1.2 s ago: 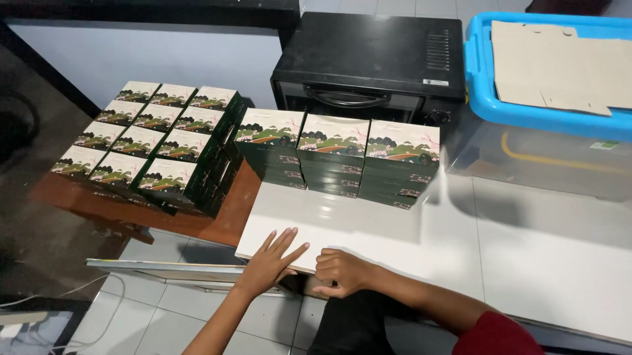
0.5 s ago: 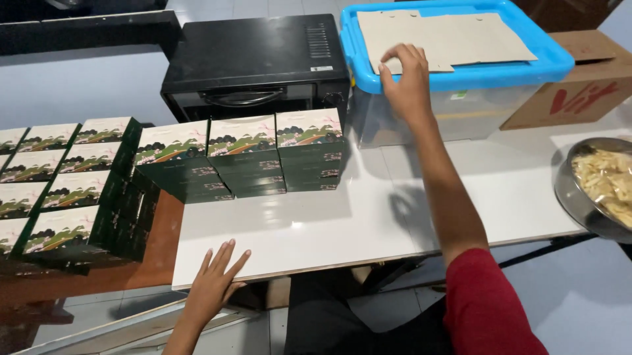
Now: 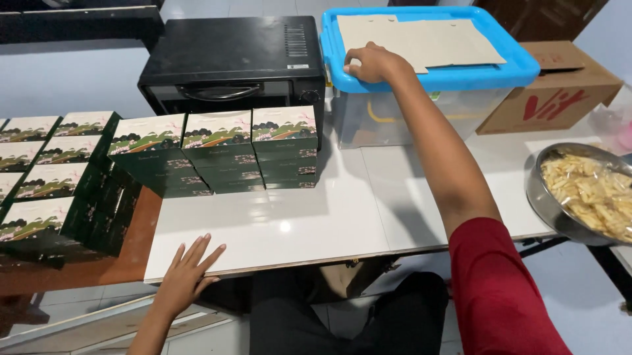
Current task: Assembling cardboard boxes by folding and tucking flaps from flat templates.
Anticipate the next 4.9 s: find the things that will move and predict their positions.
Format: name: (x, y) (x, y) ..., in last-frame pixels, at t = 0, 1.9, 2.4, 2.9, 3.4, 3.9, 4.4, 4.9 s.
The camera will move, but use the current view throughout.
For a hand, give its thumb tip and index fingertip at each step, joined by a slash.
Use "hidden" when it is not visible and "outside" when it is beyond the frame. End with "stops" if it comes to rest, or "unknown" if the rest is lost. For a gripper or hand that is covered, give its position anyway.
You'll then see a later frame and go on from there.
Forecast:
green printed cardboard box template: (417, 43) hidden (407, 211) (393, 215) (395, 211) (387, 195) (385, 196) (387, 200)
left hand: (217, 277)/(224, 246) (219, 277)/(220, 242) (316, 278)/(306, 248) (358, 244)/(357, 242) (359, 239)/(350, 216) (373, 241)/(374, 219) (382, 255)/(373, 223) (374, 266)/(374, 235)

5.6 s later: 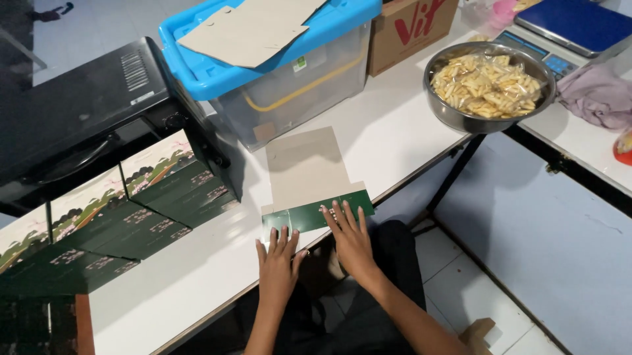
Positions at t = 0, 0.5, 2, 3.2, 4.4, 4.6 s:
green printed cardboard box template: (311, 183) (312, 186) (311, 192) (317, 190) stops
left hand: (306, 254)/(298, 233) (294, 230)/(290, 212) (301, 252)/(290, 225) (293, 217)/(289, 201) (299, 214)/(289, 196) (294, 215)/(288, 197)
right hand: (343, 237)/(323, 211) (336, 245)/(314, 220) (356, 228)/(333, 216) (312, 215)/(305, 196) (313, 215)/(316, 189) (314, 228)/(312, 198)

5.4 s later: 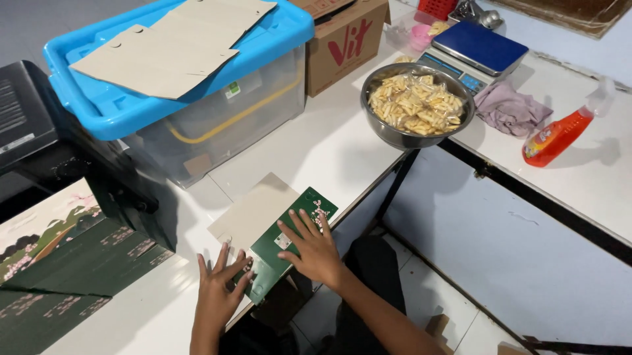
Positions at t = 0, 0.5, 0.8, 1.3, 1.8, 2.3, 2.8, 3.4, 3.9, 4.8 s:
green printed cardboard box template: (270, 232) (271, 246) (270, 238) (288, 249) (286, 235) (280, 232) (272, 218) (273, 220) (264, 225) (267, 220)
left hand: (253, 276)/(254, 261) (247, 272)/(246, 249) (265, 288)/(254, 255) (270, 302)/(264, 269) (267, 298)/(272, 274) (273, 299)/(270, 293) (273, 267)/(268, 249) (264, 297)/(265, 276) (245, 268)/(238, 261) (252, 243)/(248, 228)
right hand: (279, 254)/(277, 223) (271, 312)/(253, 275) (285, 294)/(290, 269) (330, 245)/(314, 238) (306, 219)/(306, 219) (290, 201)/(290, 185) (300, 277)/(279, 261) (329, 261)/(309, 259) (315, 240)/(322, 220) (257, 262)/(254, 237)

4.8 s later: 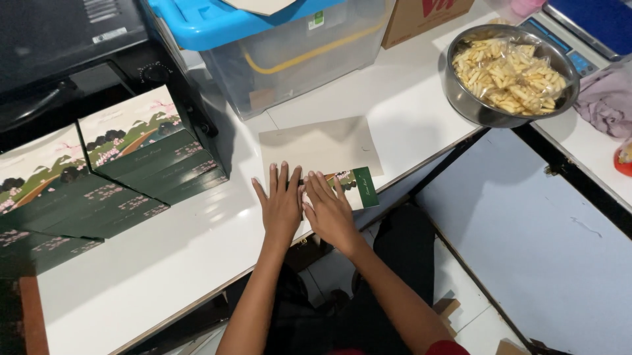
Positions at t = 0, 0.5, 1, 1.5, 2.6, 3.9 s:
green printed cardboard box template: (321, 166) (324, 167) (330, 169) (335, 167) (348, 158) (343, 168)
left hand: (303, 185)/(300, 170) (337, 199)/(330, 176) (327, 193)/(323, 167) (341, 192)/(346, 180) (326, 235)/(334, 228) (288, 224)/(298, 211)
right hand: (303, 204)/(305, 180) (348, 190)/(350, 169) (348, 218)/(356, 193) (350, 237)/(358, 204) (341, 185)/(352, 162) (321, 232)/(321, 191)

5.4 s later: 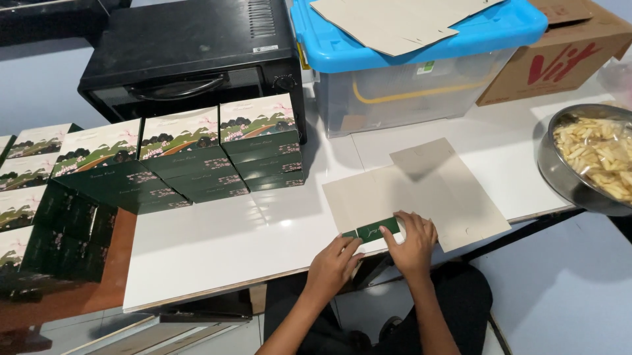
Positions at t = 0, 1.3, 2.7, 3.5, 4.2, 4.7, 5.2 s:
left hand: (362, 257)/(362, 241) (377, 260)/(377, 220) (398, 266)/(402, 221) (392, 257)/(403, 220) (388, 257)/(402, 225) (390, 257)/(405, 223) (417, 230)/(411, 217)
right hand: (382, 228)/(395, 215) (383, 259)/(378, 228) (417, 246)/(406, 226) (420, 261)/(406, 222) (438, 216)/(449, 200) (420, 233)/(432, 213) (428, 225)/(440, 208)

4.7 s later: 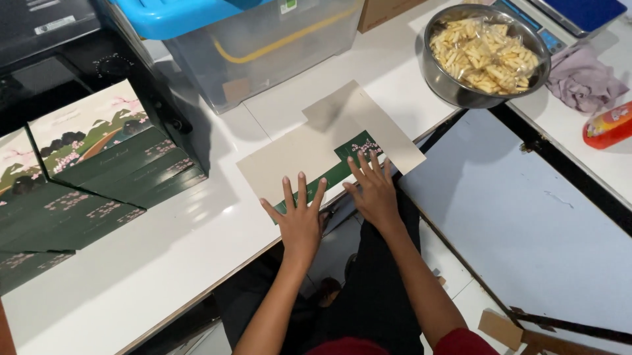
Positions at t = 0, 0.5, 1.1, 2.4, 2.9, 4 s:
green printed cardboard box template: (331, 158) (329, 157) (318, 151) (318, 147) (302, 158) (302, 162)
left hand: (322, 216)/(324, 180) (337, 183)/(329, 171) (356, 166)/(359, 149) (351, 166)/(354, 147) (347, 162)/(346, 153) (373, 180)/(386, 162)
right hand: (341, 184)/(347, 160) (346, 174)/(352, 153) (390, 170)/(382, 156) (354, 141)/(372, 120) (348, 166)/(359, 141) (334, 96)/(335, 95)

